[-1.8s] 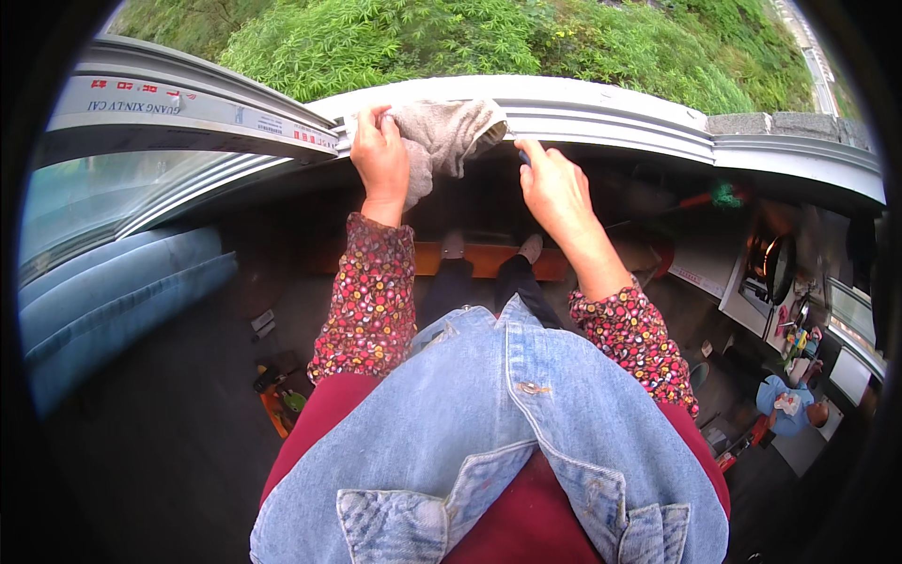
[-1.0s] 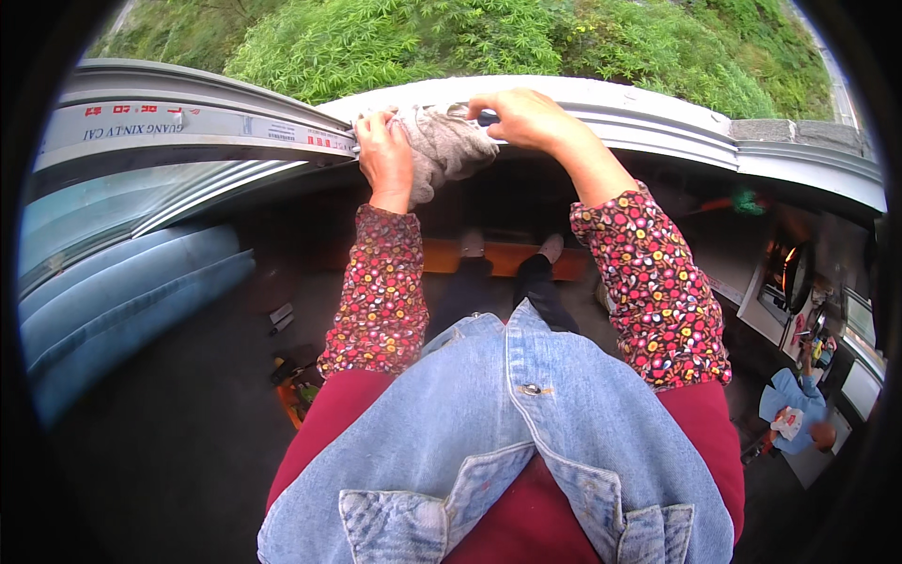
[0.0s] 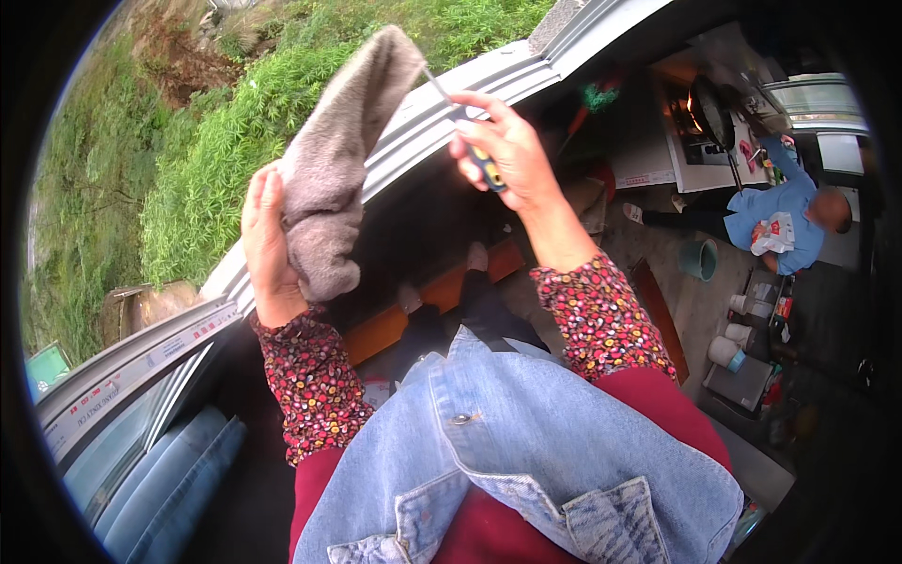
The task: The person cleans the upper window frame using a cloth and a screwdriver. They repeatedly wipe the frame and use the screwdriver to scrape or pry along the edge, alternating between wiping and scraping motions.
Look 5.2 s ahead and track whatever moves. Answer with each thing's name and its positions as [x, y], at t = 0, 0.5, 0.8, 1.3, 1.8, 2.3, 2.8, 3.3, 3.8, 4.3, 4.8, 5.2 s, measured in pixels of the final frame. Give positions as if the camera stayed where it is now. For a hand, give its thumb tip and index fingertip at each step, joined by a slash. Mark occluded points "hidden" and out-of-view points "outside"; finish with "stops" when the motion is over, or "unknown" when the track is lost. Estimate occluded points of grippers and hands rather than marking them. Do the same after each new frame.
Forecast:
gray cleaning cloth: [335, 162] [506, 149] [534, 150] [499, 177] [391, 263] [315, 338] [306, 359] [314, 348] [302, 362] [306, 350] [350, 252] [431, 160]
blue and yellow screwdriver: [465, 130] [585, 107] [570, 89] [543, 104] [440, 179] [342, 246] [295, 287] [348, 274] [286, 295] [281, 280] [462, 174] [544, 114]
left hand: [284, 172]/[293, 160] [513, 119]/[503, 109] [548, 113]/[537, 106] [502, 157]/[499, 146] [382, 263]/[382, 243] [301, 351]/[295, 334] [304, 360]/[295, 344] [300, 365]/[291, 345] [295, 370]/[284, 350] [303, 351]/[295, 334] [322, 245]/[314, 231] [413, 163]/[408, 143]
right hand: [465, 126]/[453, 101] [589, 120]/[582, 98] [578, 101]/[574, 98] [548, 123]/[548, 122] [452, 207]/[449, 199] [371, 248]/[345, 245] [306, 293]/[289, 285] [355, 279]/[339, 264] [298, 296]/[278, 289] [300, 269]/[287, 274] [479, 183]/[462, 169] [559, 118]/[550, 114]

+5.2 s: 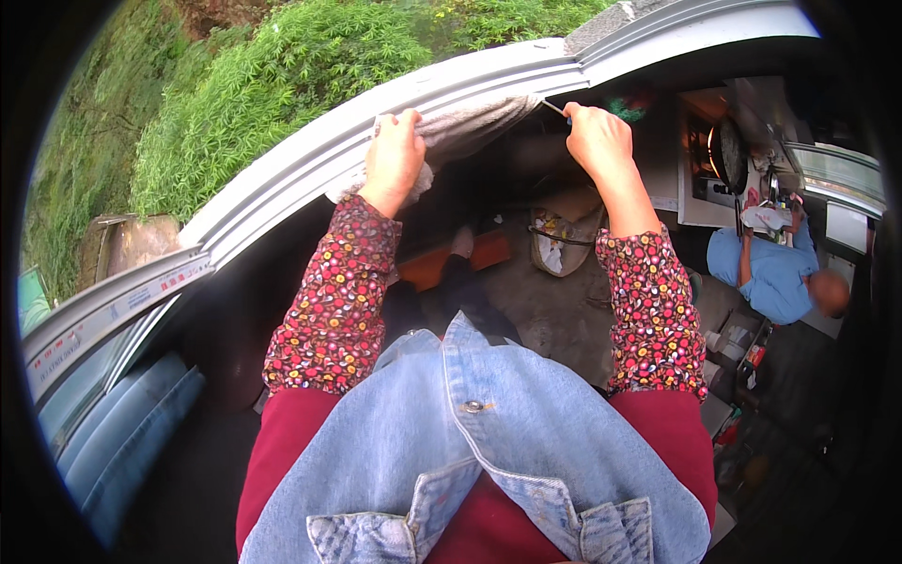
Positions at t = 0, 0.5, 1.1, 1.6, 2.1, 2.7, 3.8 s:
gray cleaning cloth: [440, 137] [505, 117] [519, 125] [415, 115] [550, 88] [551, 74] [630, 35]
blue and yellow screwdriver: [567, 116] [570, 118] [574, 121] [541, 132] [781, 67] [769, 61] [758, 52]
left hand: [420, 137]/[420, 115] [495, 123]/[495, 102] [509, 137]/[504, 118] [423, 83]/[423, 73] [587, 64]/[583, 49] [583, 101]/[592, 76] [675, 67]/[692, 33]
right hand: [581, 123]/[573, 117] [574, 103]/[581, 102] [566, 126]/[583, 111] [543, 147]/[546, 122] [752, 45]/[768, 62] [740, 31]/[762, 51] [736, 31]/[756, 49]

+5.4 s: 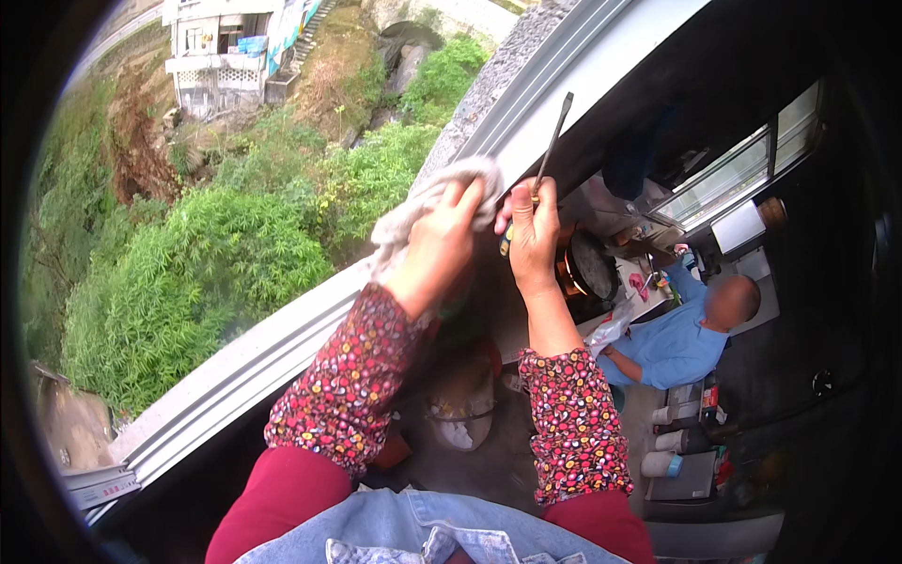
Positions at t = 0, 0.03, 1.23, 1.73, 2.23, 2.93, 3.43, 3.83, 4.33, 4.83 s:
gray cleaning cloth: [426, 211] [419, 213] [381, 274] [378, 282] [306, 326] [316, 305] [315, 299] [315, 292] [291, 320] [221, 380]
blue and yellow screwdriver: [537, 183] [541, 182] [582, 139] [588, 153] [537, 184] hidden hidden hidden [492, 249] [453, 319]
left hand: [469, 216]/[483, 175] [455, 227]/[468, 189] [388, 292]/[403, 269] [401, 301]/[404, 297] [320, 345]/[321, 341] [376, 316]/[386, 303] [356, 320]/[372, 304] [345, 320]/[356, 303] [332, 347]/[324, 335] [252, 401]/[243, 391]
right hand: [521, 183]/[518, 190] [523, 180]/[518, 190] [575, 120]/[564, 130] [601, 114]/[588, 126] [596, 109]/[570, 117] [596, 110]/[567, 120] [539, 104]/[536, 118] [534, 120]/[536, 129] [483, 235]/[473, 243] [442, 316]/[438, 325]

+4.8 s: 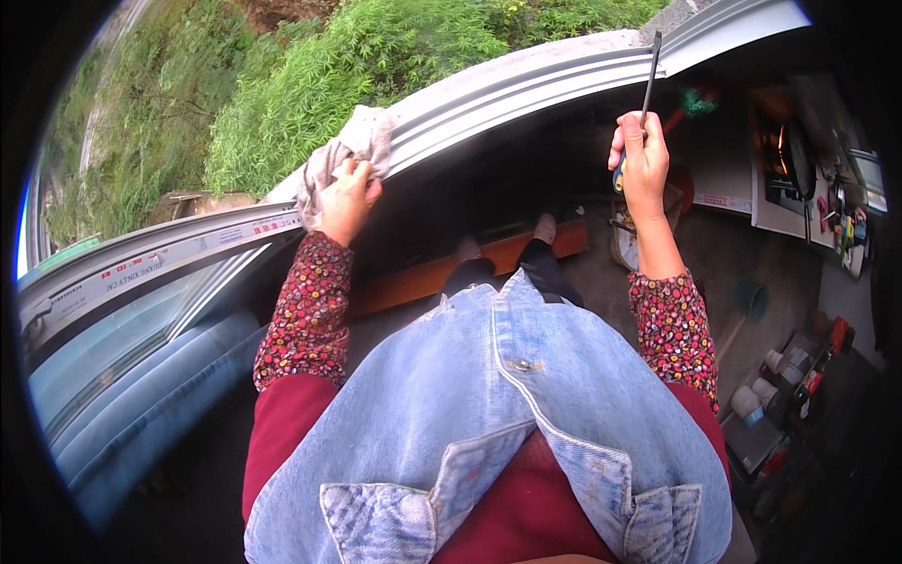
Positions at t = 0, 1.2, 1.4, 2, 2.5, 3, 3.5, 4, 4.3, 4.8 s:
gray cleaning cloth: [345, 158] [376, 150] [465, 112] [273, 219] [353, 164] [494, 90] [392, 142] [334, 176] [318, 200] [434, 169]
blue and yellow screwdriver: [641, 124] [599, 157] [600, 147] [511, 178] [517, 230] [587, 226] [522, 211] [449, 266] [444, 266] [549, 193]
left hand: [379, 178]/[370, 168] [409, 156]/[376, 134] [463, 104]/[454, 85] [301, 236]/[273, 228] [381, 187]/[357, 160] [464, 50]/[488, 50] [331, 163]/[350, 146] [280, 190]/[309, 158] [245, 218]/[279, 180] [363, 195]/[379, 182]
right hand: [627, 115]/[621, 125] [588, 145]/[581, 157] [590, 138]/[583, 150] [496, 187]/[502, 198] [504, 232]/[506, 241] [569, 223]/[571, 232] [510, 223]/[513, 193] [447, 275]/[443, 268] [435, 263]/[428, 255] [543, 179]/[546, 160]

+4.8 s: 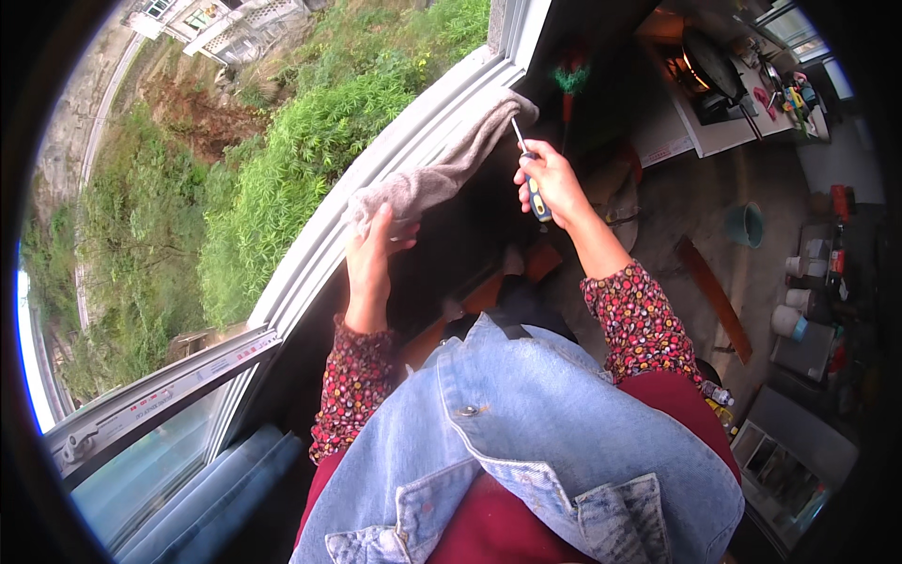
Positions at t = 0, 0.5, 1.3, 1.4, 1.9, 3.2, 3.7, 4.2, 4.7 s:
gray cleaning cloth: [437, 172] [451, 124] [436, 141] [449, 141] [421, 184] [313, 230] [429, 142] [435, 146] [447, 141]
blue and yellow screwdriver: [530, 169] hidden hidden hidden hidden [393, 194] [539, 106] [547, 139] [557, 150]
left hand: [386, 208]/[394, 199] [402, 151]/[403, 151] [396, 179]/[394, 175] [414, 185]/[414, 175] [364, 244]/[357, 218] [245, 292]/[243, 271] [376, 186]/[363, 178] [427, 165]/[423, 157] [448, 145]/[452, 133]
right hand: [521, 158]/[517, 146] [494, 94]/[497, 91] [481, 102]/[479, 99] [495, 96]/[494, 99] [463, 141]/[466, 143] [376, 179]/[364, 164] [527, 111]/[518, 94] [538, 140]/[530, 123] [549, 150]/[542, 132]

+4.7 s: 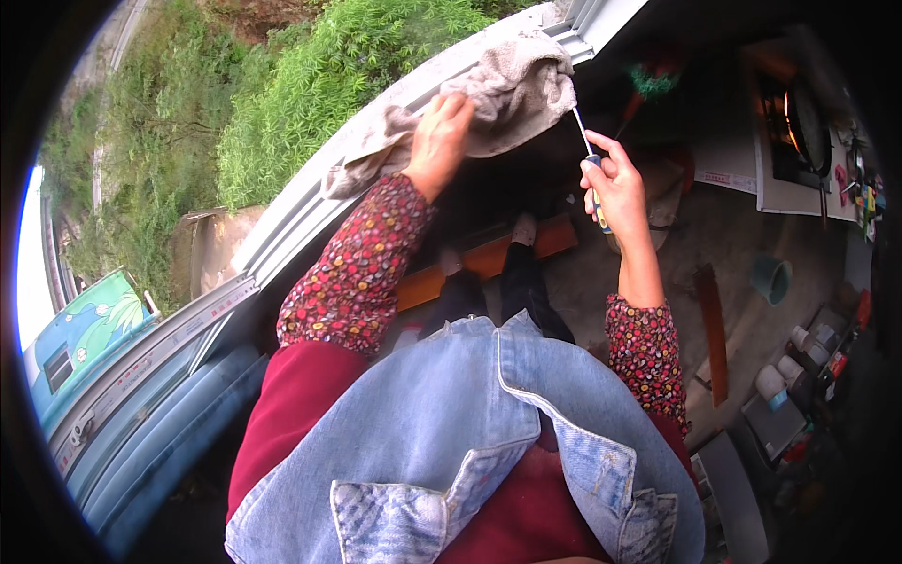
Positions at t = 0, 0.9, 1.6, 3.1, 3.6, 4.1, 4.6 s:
gray cleaning cloth: [465, 113] [393, 171] [423, 144] [415, 140] [402, 143] [409, 145] [413, 143]
blue and yellow screwdriver: [593, 166] [494, 184] [527, 203] [584, 116] [552, 115] [540, 108] [565, 123]
left hand: [465, 118]/[474, 106] [346, 198]/[349, 182] [422, 145]/[426, 135] [384, 184]/[373, 163] [393, 174]/[388, 164] [383, 165]/[371, 156] [391, 164]/[371, 145]
right hand: [584, 164]/[585, 136] [481, 181]/[482, 153] [521, 212]/[522, 180] [566, 122]/[588, 94] [535, 111]/[563, 94] [523, 102]/[543, 90] [549, 123]/[572, 106]

